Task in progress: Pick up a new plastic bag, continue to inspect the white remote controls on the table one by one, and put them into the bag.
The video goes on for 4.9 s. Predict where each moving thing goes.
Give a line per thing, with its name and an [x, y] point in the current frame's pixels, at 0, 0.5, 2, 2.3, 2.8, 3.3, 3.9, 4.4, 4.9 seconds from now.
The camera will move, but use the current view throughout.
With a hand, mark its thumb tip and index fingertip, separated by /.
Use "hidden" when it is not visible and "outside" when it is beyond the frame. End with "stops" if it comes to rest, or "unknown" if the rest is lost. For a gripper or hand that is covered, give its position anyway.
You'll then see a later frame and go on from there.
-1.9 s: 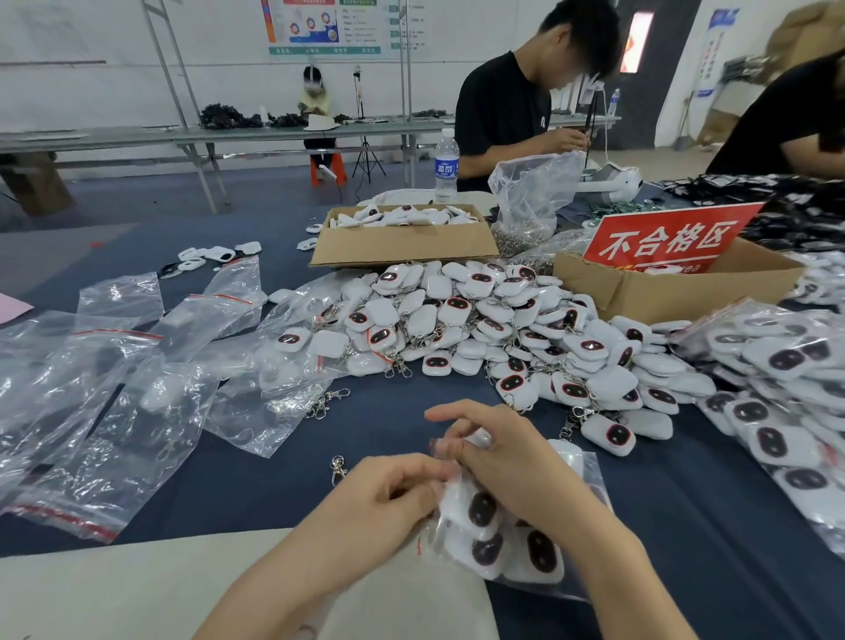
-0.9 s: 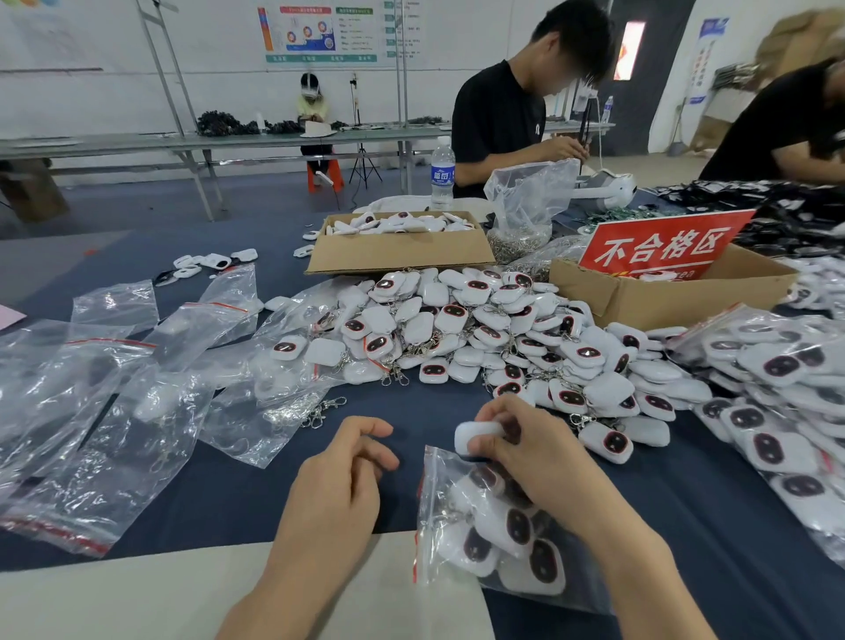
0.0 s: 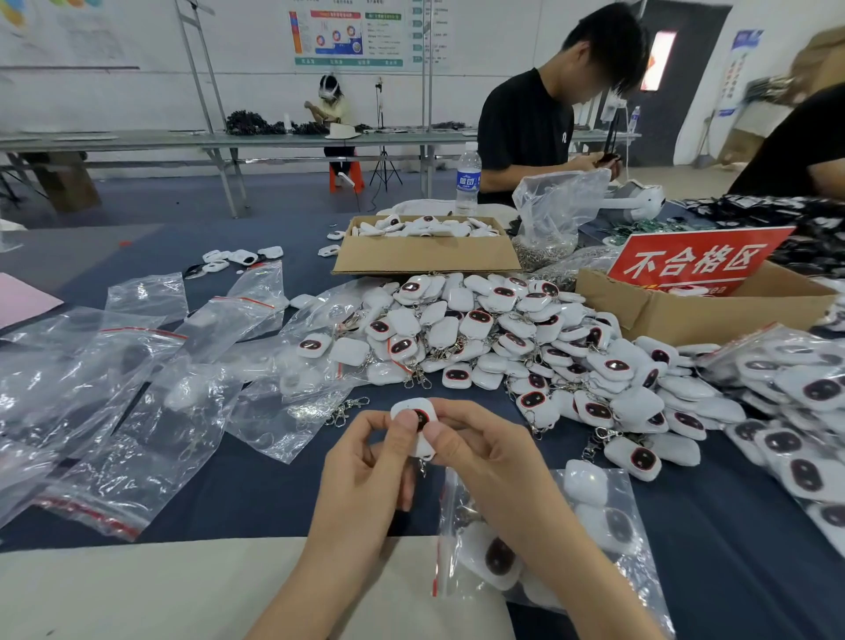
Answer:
white keychain remote: [415, 425] [424, 432] [433, 426] [434, 419] [431, 425] [423, 426] [424, 423] [398, 473] [442, 502]
left hand: [408, 408]/[415, 432] [417, 422]/[421, 441] [440, 440]/[437, 419] [428, 428]/[439, 406] [416, 435]/[425, 420] [408, 430]/[418, 416] [418, 441]/[441, 403] [380, 460]/[417, 460] [420, 480]/[456, 488]
right hand: [428, 419]/[412, 407] [431, 426]/[414, 412] [446, 424]/[432, 411] [447, 423]/[436, 401] [442, 435]/[439, 418] [438, 436]/[432, 401] [423, 437]/[423, 385] [540, 378]/[522, 360] [472, 443]/[456, 434]

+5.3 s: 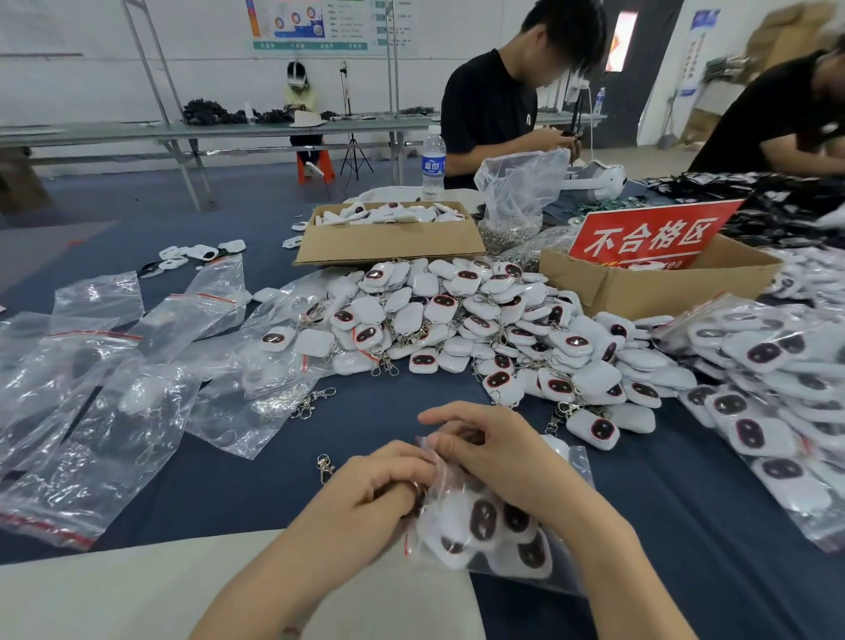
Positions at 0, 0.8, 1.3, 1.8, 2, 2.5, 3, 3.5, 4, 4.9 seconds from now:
white keychain remote: [469, 516] [458, 498] [458, 498] hidden hidden hidden hidden hidden hidden hidden
white keychain remote: [502, 387] [494, 396] [410, 396] [378, 418] [382, 417] [387, 416] [386, 412] [385, 411] [384, 415] [395, 468]
left hand: [405, 488]/[452, 493] [356, 462]/[395, 437] [376, 416]/[394, 382] [366, 397]/[380, 403] [372, 409]/[391, 394] [379, 414]/[400, 391] [391, 422]/[402, 395] [391, 426]/[396, 387] [378, 421]/[382, 394] [384, 449]/[387, 439]
right hand: [429, 436]/[416, 420] [480, 400]/[497, 375] [431, 380]/[407, 382] [386, 401]/[377, 404] [393, 402]/[379, 395] [400, 404]/[389, 396] [400, 402]/[388, 398] [404, 401]/[389, 393] [400, 428]/[394, 414] [436, 420]/[426, 419]

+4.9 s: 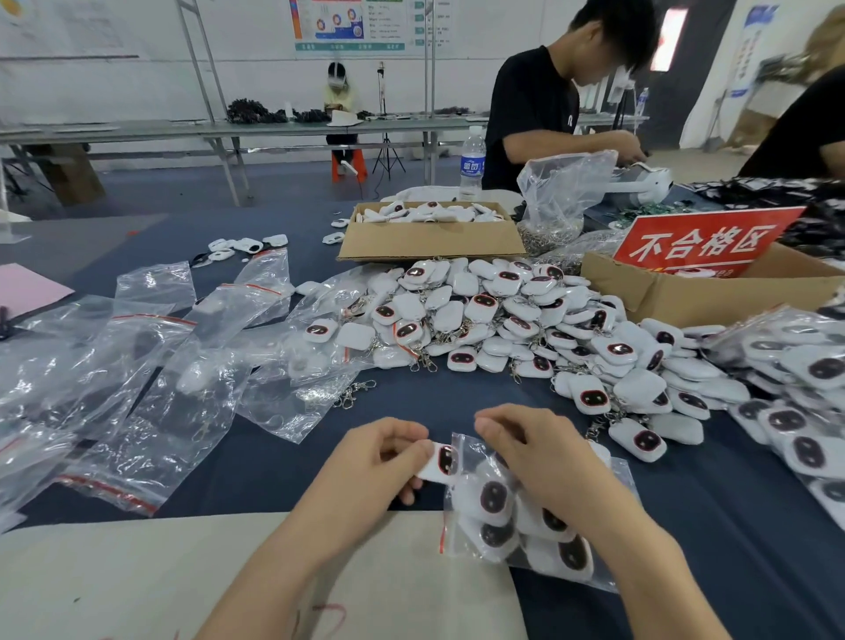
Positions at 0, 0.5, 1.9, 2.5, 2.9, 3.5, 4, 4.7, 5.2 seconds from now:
white keychain remote: [437, 462] [515, 517] hidden hidden hidden hidden hidden hidden hidden
white keychain remote: hidden hidden [420, 390] [451, 377] [448, 376] [444, 377] [445, 376] [446, 371] [421, 431]
left hand: [426, 442]/[429, 432] [439, 449]/[471, 404] [408, 391]/[419, 375] [436, 377]/[447, 366] [435, 377]/[446, 359] [443, 390]/[449, 363] [443, 388]/[453, 359] [431, 383]/[434, 349] [406, 423]/[425, 417]
right hand: [478, 418]/[467, 416] [480, 417]/[463, 411] [429, 382]/[422, 371] [451, 372]/[450, 365] [448, 368]/[447, 370] [444, 372]/[443, 367] [450, 372]/[448, 367] [445, 366]/[447, 360] [469, 389]/[464, 401]

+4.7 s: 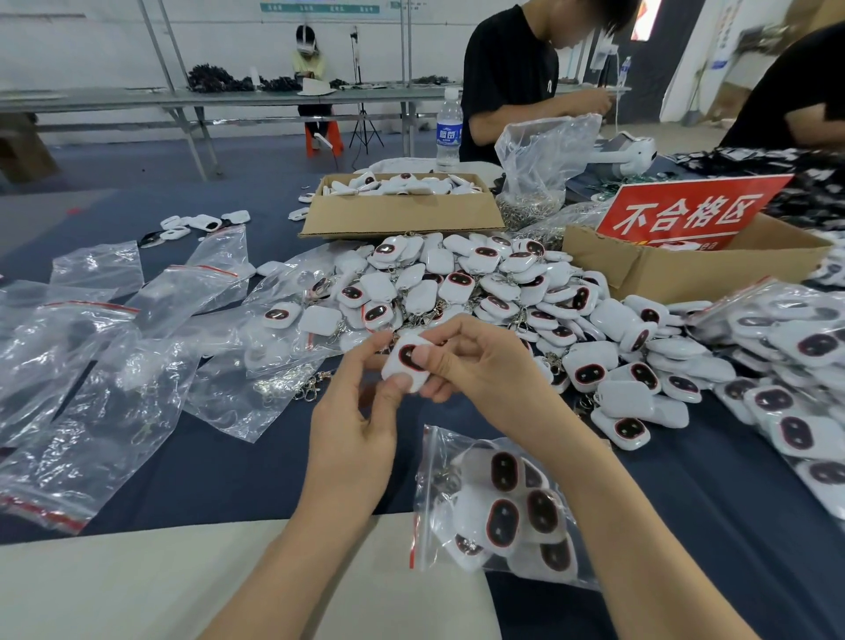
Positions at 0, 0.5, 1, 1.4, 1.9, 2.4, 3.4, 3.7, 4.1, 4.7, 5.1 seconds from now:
white keychain remote: [409, 362] [384, 429] [458, 466] [511, 487] stops
white keychain remote: hidden hidden hidden hidden hidden [537, 384] [451, 322] [457, 320] [459, 318] [456, 318] [443, 324]
left hand: [398, 373]/[399, 335] [371, 417]/[392, 410] [437, 475]/[447, 460] [430, 470]/[451, 447] [390, 374]/[405, 376] [457, 366]/[470, 370] [447, 307]/[449, 325] [449, 307]/[463, 318] [461, 326]/[473, 311] [459, 327]/[470, 305] [425, 327]/[445, 309]
right hand: [412, 354]/[415, 346] [440, 377]/[435, 390] [439, 420]/[422, 420] [443, 425]/[416, 413] [483, 349]/[474, 348] [514, 391]/[524, 381] [460, 307]/[456, 296] [465, 306]/[461, 296] [466, 301]/[466, 294] [474, 307]/[466, 299] [449, 342]/[454, 317]

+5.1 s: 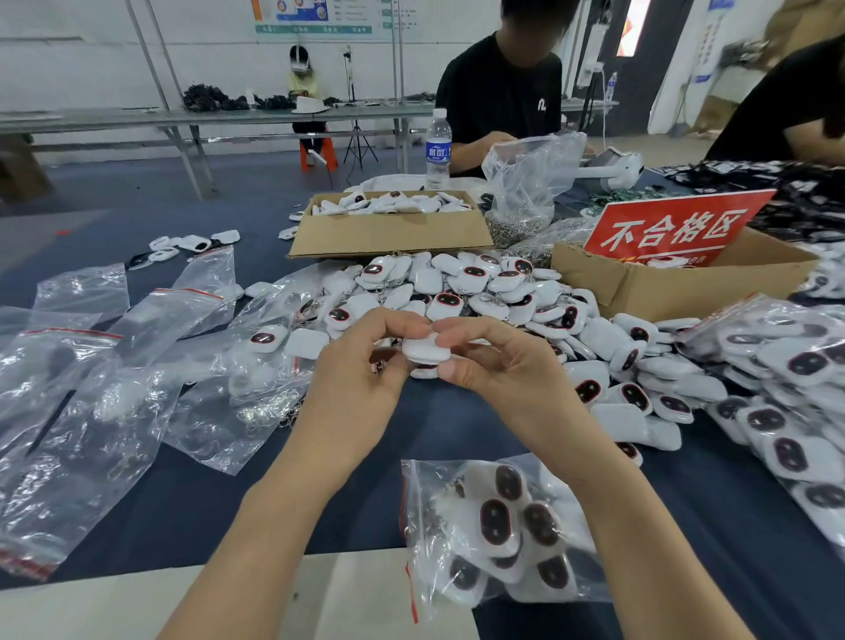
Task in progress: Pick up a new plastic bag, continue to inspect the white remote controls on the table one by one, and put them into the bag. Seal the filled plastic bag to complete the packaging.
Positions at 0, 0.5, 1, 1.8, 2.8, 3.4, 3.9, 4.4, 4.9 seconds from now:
clear zip bag with red seal: [504, 532] [504, 532] [504, 532] [495, 449] outside outside outside outside outside
white keychain remote: [426, 350] [425, 327] [427, 511] hidden hidden hidden hidden hidden hidden
left hand: [410, 352]/[428, 334] [411, 335]/[409, 305] [406, 499]/[422, 498] [378, 492]/[373, 423] [190, 552]/[267, 528] [409, 553]/[419, 551] [417, 553]/[418, 547] [401, 565]/[401, 567] [364, 573]/[370, 600]
right hand: [434, 368]/[437, 344] [445, 327]/[444, 305] [404, 449]/[411, 466] [539, 286]/[513, 308] [491, 469]/[464, 476] [459, 511]/[448, 519] [451, 525]/[444, 542] [454, 534]/[454, 546] [438, 551]/[441, 579]

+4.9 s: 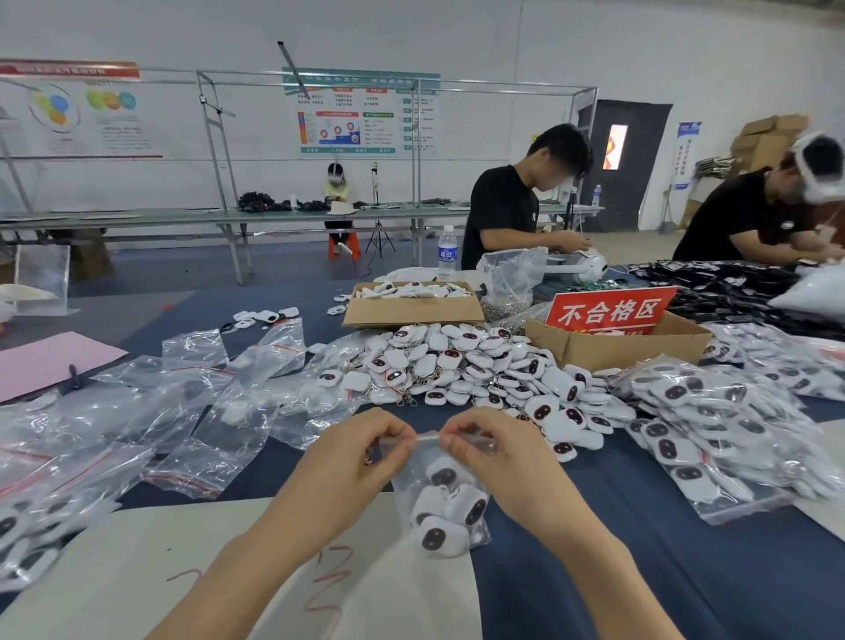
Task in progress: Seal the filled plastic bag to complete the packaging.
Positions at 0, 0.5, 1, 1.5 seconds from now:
left hand: [410, 444]/[413, 449] [406, 444]/[402, 455] [393, 435]/[392, 452] [388, 433]/[393, 450]
right hand: [440, 437]/[441, 438] [438, 430]/[446, 444] [413, 436]/[419, 432] [450, 435]/[472, 447]

